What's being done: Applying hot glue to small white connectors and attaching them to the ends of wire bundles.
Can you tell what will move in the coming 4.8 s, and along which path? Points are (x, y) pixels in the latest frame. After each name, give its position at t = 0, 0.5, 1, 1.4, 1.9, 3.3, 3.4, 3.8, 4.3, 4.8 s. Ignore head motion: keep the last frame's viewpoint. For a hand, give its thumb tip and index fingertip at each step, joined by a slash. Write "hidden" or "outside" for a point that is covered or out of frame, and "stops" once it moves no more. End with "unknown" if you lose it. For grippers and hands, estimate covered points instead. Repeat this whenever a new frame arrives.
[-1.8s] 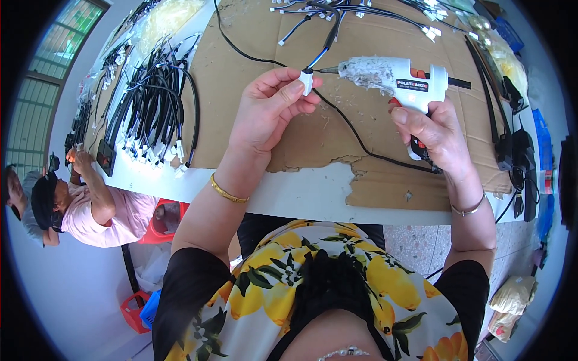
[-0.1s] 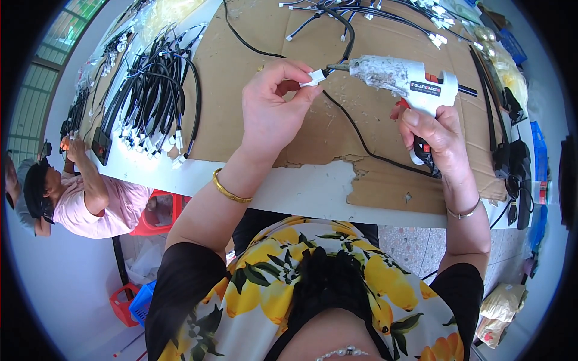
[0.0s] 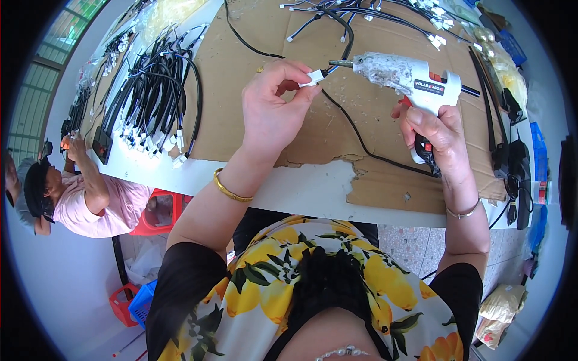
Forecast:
white hot glue gun: (421, 86) (422, 86) (450, 78) (442, 89) (438, 97) (421, 91) (422, 91) (419, 88) (427, 74) (423, 64)
black cable with white connector: (350, 41) (355, 37) (354, 36) (346, 21) outside (198, 80) (199, 83) (198, 85) (202, 80) (202, 80)
left hand: (315, 86)/(307, 80) (309, 83)/(298, 83) (306, 79)/(293, 74) (286, 66)/(268, 69) (237, 42)/(215, 50) (190, 150)/(179, 148) (191, 154)/(181, 151) (189, 163)/(176, 157) (168, 151)/(161, 147) (160, 165)/(153, 166)
right hand: (410, 111)/(397, 111) (410, 115)/(397, 114) (444, 102)/(414, 82) (436, 124)/(413, 101) (434, 133)/(408, 110) (422, 124)/(399, 99) (422, 124)/(399, 99) (424, 121)/(395, 89) (445, 100)/(403, 73) (442, 83)/(406, 65)

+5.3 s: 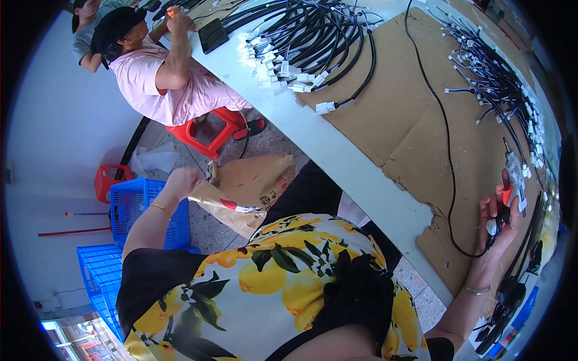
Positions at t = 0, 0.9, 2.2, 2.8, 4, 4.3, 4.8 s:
white hot glue gun: (513, 182) (511, 192) (520, 198) (519, 194) (531, 199) (529, 207) (518, 208)
black cable with white connector: (515, 133) (515, 133) (500, 110) (495, 108) (512, 118) (510, 115) (506, 110)
black cable with white connector: hidden (525, 142) (501, 120) (493, 117) (516, 124) stops
left hand: (195, 178)/(193, 178) (463, 59)/(472, 60) (498, 65)/(508, 69) (475, 123)/(459, 108) (494, 119)/(500, 107) (482, 84)/(486, 79) (491, 77)/(489, 78)
right hand: (517, 198)/(506, 174) (511, 200)/(498, 179) (520, 211)/(506, 180) (516, 206)/(506, 178) (529, 200)/(525, 184) (528, 210)/(522, 189) (518, 213)/(512, 196)

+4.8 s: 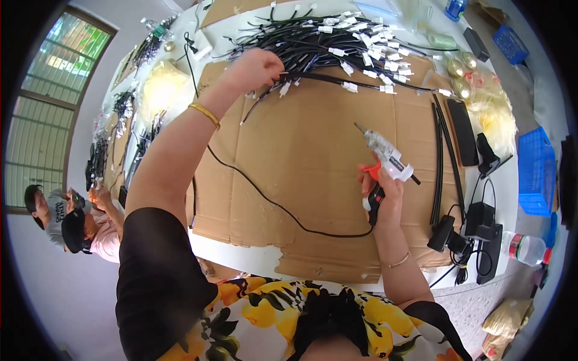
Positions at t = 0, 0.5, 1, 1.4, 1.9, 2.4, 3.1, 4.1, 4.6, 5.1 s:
white hot glue gun: (388, 161) (385, 170) (383, 179) (384, 171) (387, 163) (388, 163) (385, 161) (374, 172) (373, 169) (372, 181)
large bunch of black cables with white connectors: (316, 43) (316, 43) (317, 62) (322, 56) (325, 54) (322, 63) (312, 72) (333, 57) (339, 60) (323, 92)
left hand: (277, 69)/(280, 69) (278, 12)/(269, 6) (271, 16)/(262, 10) (299, 20)/(287, 22) (298, 37)/(306, 29) (297, 73)/(303, 46) (255, 110)/(272, 91) (330, 13)/(321, 4) (346, 23)/(335, 29) (346, 64)/(345, 63)
right hand: (385, 171)/(375, 154) (381, 181)/(369, 174) (374, 184)/(366, 176) (376, 180)/(368, 169) (383, 174)/(367, 162) (385, 175)/(365, 168) (383, 174)/(367, 161) (373, 180)/(357, 169) (369, 181)/(356, 167) (364, 200)/(351, 179)

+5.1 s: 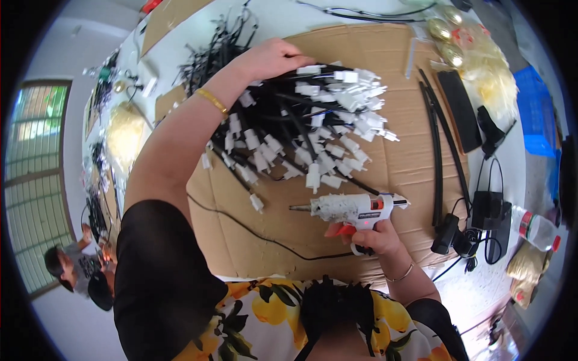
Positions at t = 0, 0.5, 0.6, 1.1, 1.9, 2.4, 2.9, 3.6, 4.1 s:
white hot glue gun: (359, 211) (371, 209) (378, 208) (376, 206) (384, 210) (371, 220) (381, 215) (418, 193) (417, 188)
large bunch of black cables with white connectors: (284, 108) (234, 120) stops
black cable with blue wire and white connector: (352, 180) (352, 180) (352, 180) (333, 185) (248, 185) (242, 193) (235, 200) (233, 197) (232, 196)
left hand: (306, 59)/(305, 56) (260, 148)/(246, 123) (311, 172)/(308, 142) (307, 165)/(321, 153) (295, 124)/(294, 103) (363, 77)/(348, 53) (324, 120)/(308, 102) (345, 69)/(342, 63) unknown
right hand: (353, 237)/(337, 210) (387, 234)/(348, 212) (392, 230)/(350, 202) (381, 232)/(356, 181) (388, 235)/(367, 188) (372, 247)/(348, 201) (382, 241)/(363, 192) (413, 205)/(398, 171) (411, 200)/(401, 168)

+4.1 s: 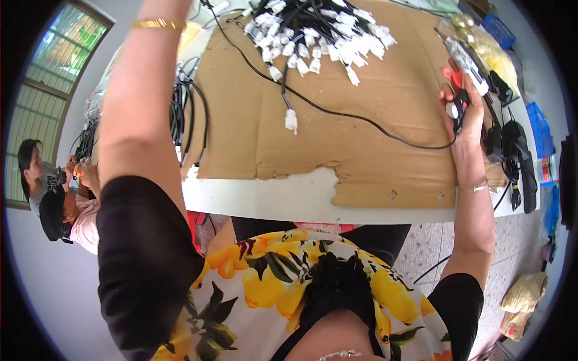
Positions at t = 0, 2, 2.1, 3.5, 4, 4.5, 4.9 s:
white hot glue gun: (467, 70) (455, 69) stops
black cable with blue wire and white connector: (284, 81) (288, 69) (290, 66) hidden hidden hidden hidden
black cable with white connector: hidden hidden hidden (307, 70) (336, 87) stops
right hand: (466, 76)/(451, 61) (455, 74)/(439, 62) (455, 74)/(439, 63) (458, 79)/(441, 66) (456, 75)/(439, 62) (456, 71)/(439, 60) (456, 76)/(438, 64)

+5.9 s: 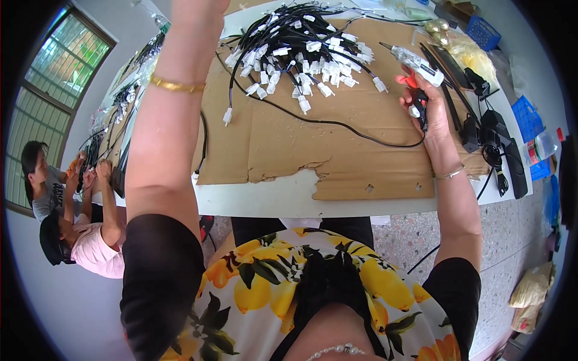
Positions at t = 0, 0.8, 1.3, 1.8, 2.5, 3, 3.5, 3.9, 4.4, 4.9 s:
large bunch of black cables with white connectors: (294, 45) (294, 45) (294, 45) (297, 50) (326, 51) (296, 33) stops
black cable with white connector: hidden hidden hidden hidden (363, 33) (363, 33) (371, 48) (332, 51) (295, 44) (294, 37)
left hand: outside (335, 58)/(333, 57) (293, 21)/(290, 20) (256, 32)/(237, 41) (301, 23)/(302, 16) (375, 33)/(378, 28) (345, 61)/(347, 62) (298, 63)/(301, 64) (266, 9)/outside (287, 58)/(291, 47)

